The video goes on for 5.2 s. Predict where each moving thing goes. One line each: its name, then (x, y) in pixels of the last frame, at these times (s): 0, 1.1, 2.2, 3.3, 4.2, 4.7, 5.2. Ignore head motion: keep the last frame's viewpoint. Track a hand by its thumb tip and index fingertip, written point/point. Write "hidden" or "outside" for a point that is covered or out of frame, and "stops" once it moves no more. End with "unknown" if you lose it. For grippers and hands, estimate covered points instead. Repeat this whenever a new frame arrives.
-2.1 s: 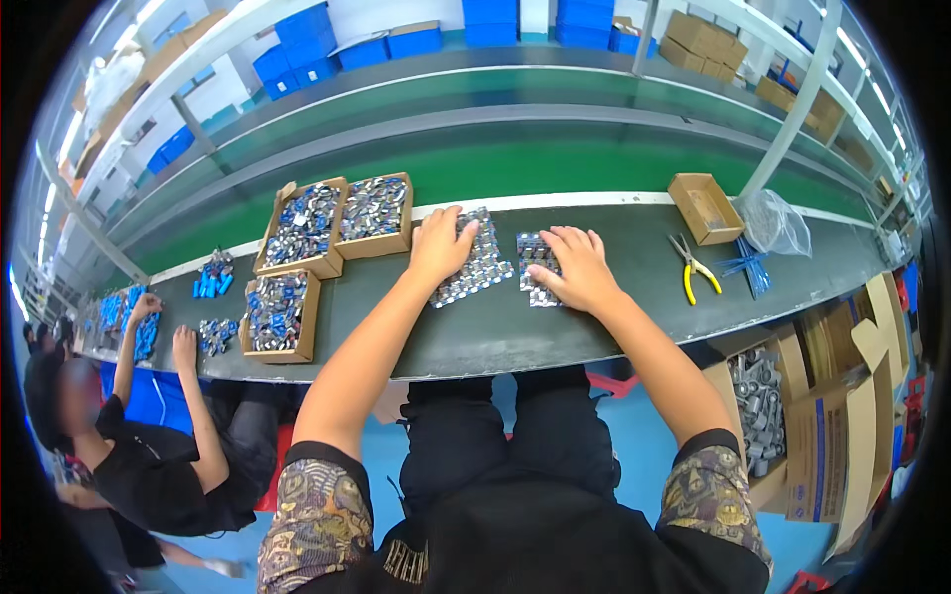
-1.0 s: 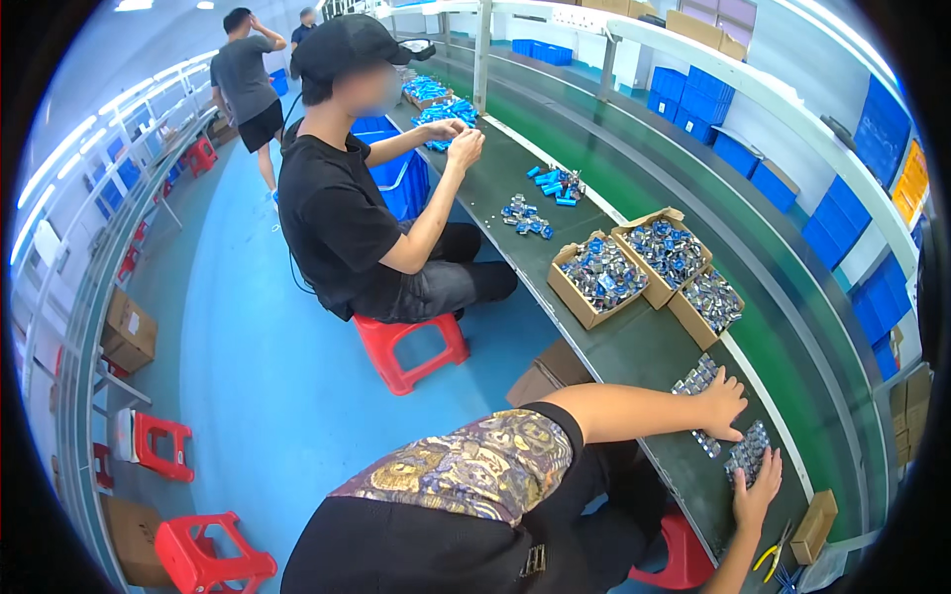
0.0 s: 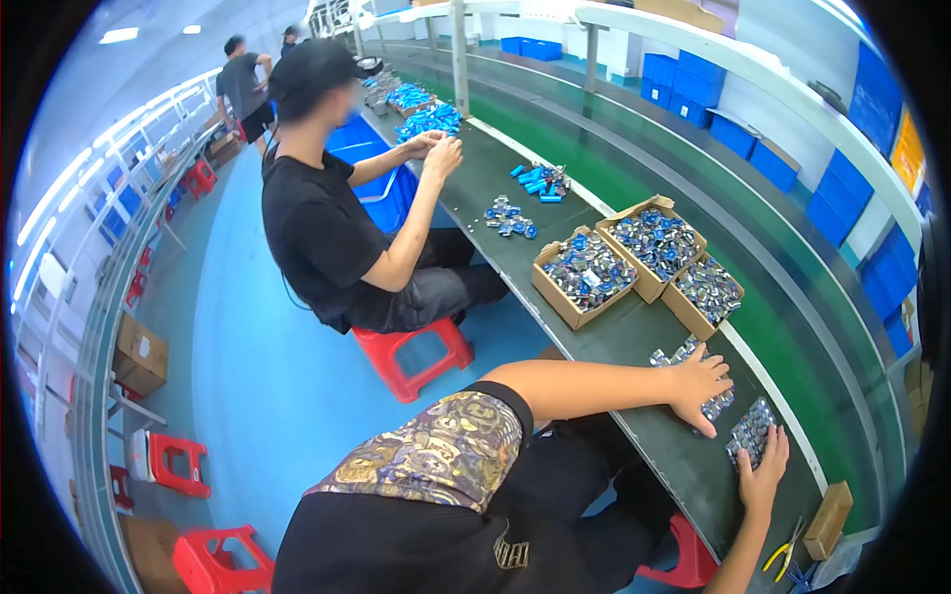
silver circuit board panel: (694, 380) (726, 379) stops
left hand: (707, 431)/(730, 380) (748, 408)/(753, 394) (757, 417)/(751, 413) (771, 425)/(763, 428) (756, 424)/(751, 423) (771, 412)/(769, 414) (762, 411)/(757, 404)
right hand: (747, 455)/(776, 426) (762, 426)/(763, 419) (773, 414)/(763, 424) (778, 422)/(764, 432) (765, 417)/(757, 430) (784, 411)/(776, 420) (787, 409)/(782, 412)

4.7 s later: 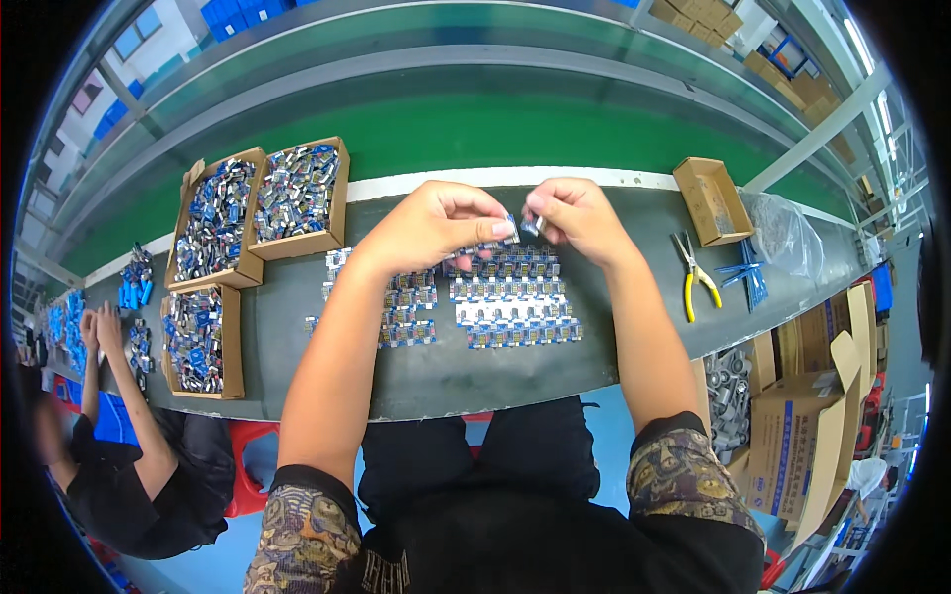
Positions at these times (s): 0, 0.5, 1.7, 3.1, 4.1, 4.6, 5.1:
strip of small circuit boards: (480, 242) (477, 226) (482, 228) (493, 240) (498, 253) (498, 225) (512, 221)
left hand: (505, 228)/(509, 224) (496, 231)/(487, 220) (507, 216)/(504, 219) (510, 236)/(507, 240) (512, 250)/(508, 248) (512, 218)/(513, 217) (518, 218)/(511, 212)
right hand: (529, 198)/(531, 213) (534, 182)/(534, 187) (563, 180)/(568, 189) (544, 199)/(546, 214) (516, 237)/(519, 248) (557, 190)/(559, 199) (553, 187)/(552, 196)

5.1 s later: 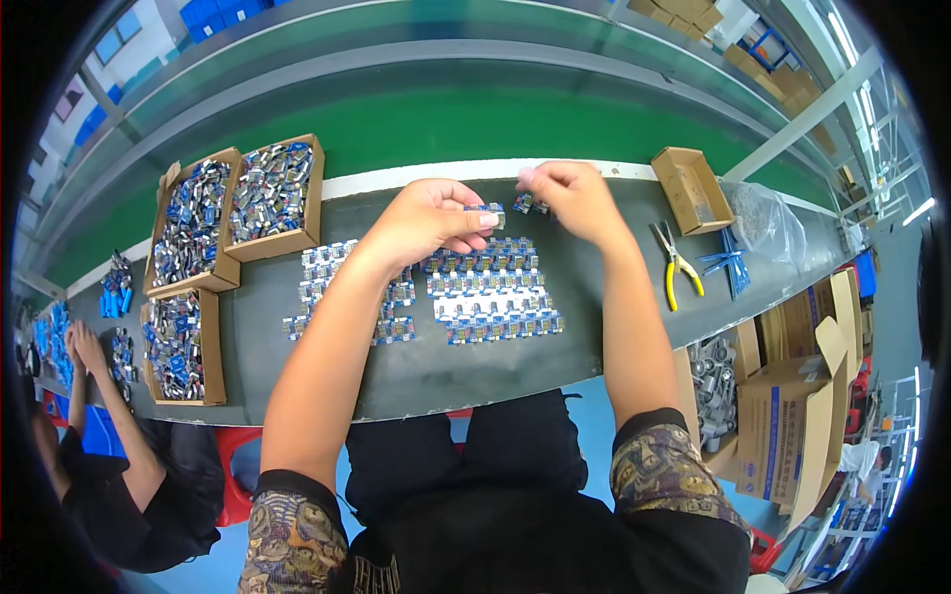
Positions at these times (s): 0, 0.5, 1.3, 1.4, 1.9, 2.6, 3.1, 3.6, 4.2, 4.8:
strip of small circuit boards: (481, 217) (522, 230) (508, 220) (516, 216) (444, 209) hidden hidden hidden hidden hidden
left hand: (487, 213)/(481, 208) (509, 220)/(505, 232) (489, 210)/(495, 214) (491, 202)/(498, 206) (448, 193)/(446, 199) (455, 217)/(456, 188) (464, 246)/(456, 237) (475, 244)/(465, 234) (482, 243)/(475, 243) (489, 250)/(484, 258)
right hand: (523, 181)/(522, 191) (533, 203)/(546, 213) (522, 193)/(525, 208) (531, 186)/(533, 202) (492, 187)/(501, 184) (504, 207)/(504, 192) (492, 258)/(489, 241) (490, 236)/(492, 236) (500, 228)/(504, 236) (499, 253)/(503, 256)

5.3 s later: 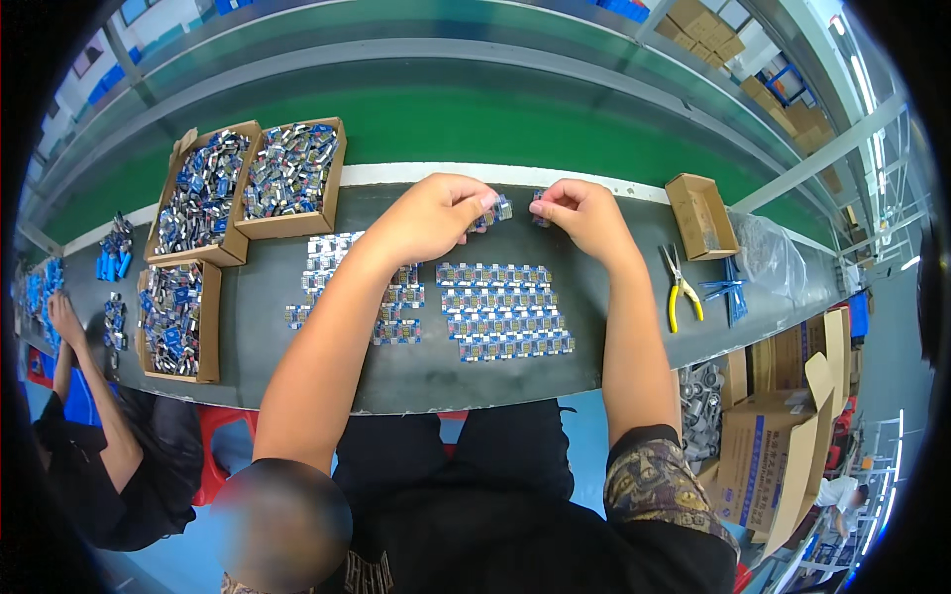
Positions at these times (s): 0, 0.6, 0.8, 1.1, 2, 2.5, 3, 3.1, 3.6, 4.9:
strip of small circuit boards: (481, 218) (493, 261) (499, 265) (490, 247) (506, 247) (501, 250) (490, 219) (506, 227) (485, 260) (480, 232)
left hand: (498, 206)/(502, 211) (507, 242)/(502, 250) (514, 247)/(509, 255) (511, 218)/(509, 233) (520, 229)/(513, 232) (518, 225)/(512, 240) (507, 195)/(508, 215) (518, 203)/(516, 222) (495, 244)/(489, 250) (480, 220)/(475, 218)
right hand: (537, 204)/(543, 209) (516, 240)/(520, 251) (519, 242)/(522, 256) (519, 222)/(517, 238) (531, 216)/(534, 233) (527, 225)/(533, 244) (536, 198)/(540, 202) (557, 191)/(559, 198) (501, 241)/(505, 255) (485, 223)/(488, 223)

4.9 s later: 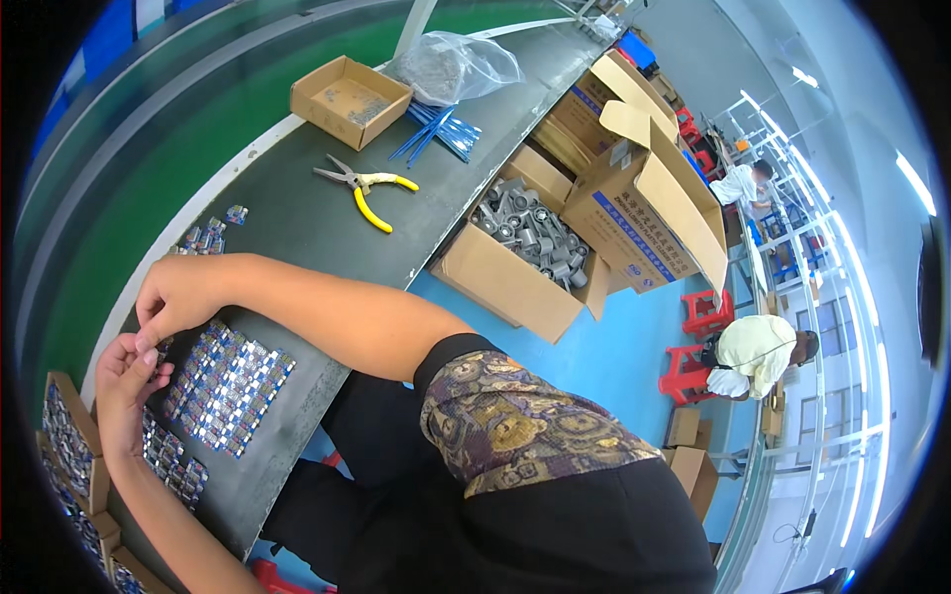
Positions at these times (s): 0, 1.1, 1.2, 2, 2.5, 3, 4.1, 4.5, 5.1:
strip of small circuit boards: (157, 350) (125, 346) (124, 344) (167, 354) (147, 331) hidden hidden hidden hidden
strip of small circuit boards: hidden hidden hidden hidden hidden hidden (214, 359) (173, 361) (143, 353)
left hand: (147, 344)/(148, 341) (108, 336)/(121, 334) (107, 333)/(119, 330) (146, 340)/(157, 350) (135, 323)/(144, 325) (190, 352)/(175, 344) (203, 360)/(206, 367) (165, 342)/(176, 347) (133, 332)/(148, 329)
right hand: (147, 347)/(158, 334) (140, 305)/(150, 311) (156, 283)/(165, 277) (150, 346)/(170, 342) (157, 296)/(164, 294) (165, 314)/(173, 307) (204, 333)/(214, 331) (165, 329)/(183, 328) (168, 299)/(176, 290)

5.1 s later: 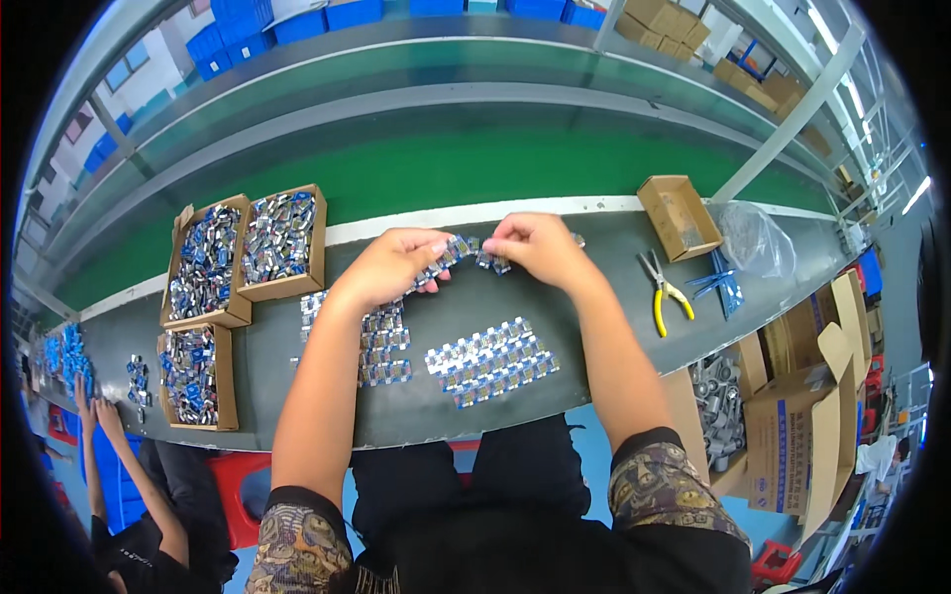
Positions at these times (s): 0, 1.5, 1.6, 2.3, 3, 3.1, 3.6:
strip of small circuit boards: (438, 263) (496, 277) (484, 281) (460, 258) (488, 285) (489, 284) (506, 250)
left hand: (448, 244)/(456, 252) (496, 260)/(499, 271) (492, 264)/(492, 275) (468, 231)/(478, 248) (491, 275)/(488, 283) (490, 271)/(490, 278) (485, 238)/(492, 247)
right hand: (489, 250)/(497, 249) (524, 236)/(533, 250) (510, 250)/(522, 263) (511, 235)/(521, 243) (503, 265)/(514, 270) (508, 257)/(518, 264) (528, 220)/(532, 230)

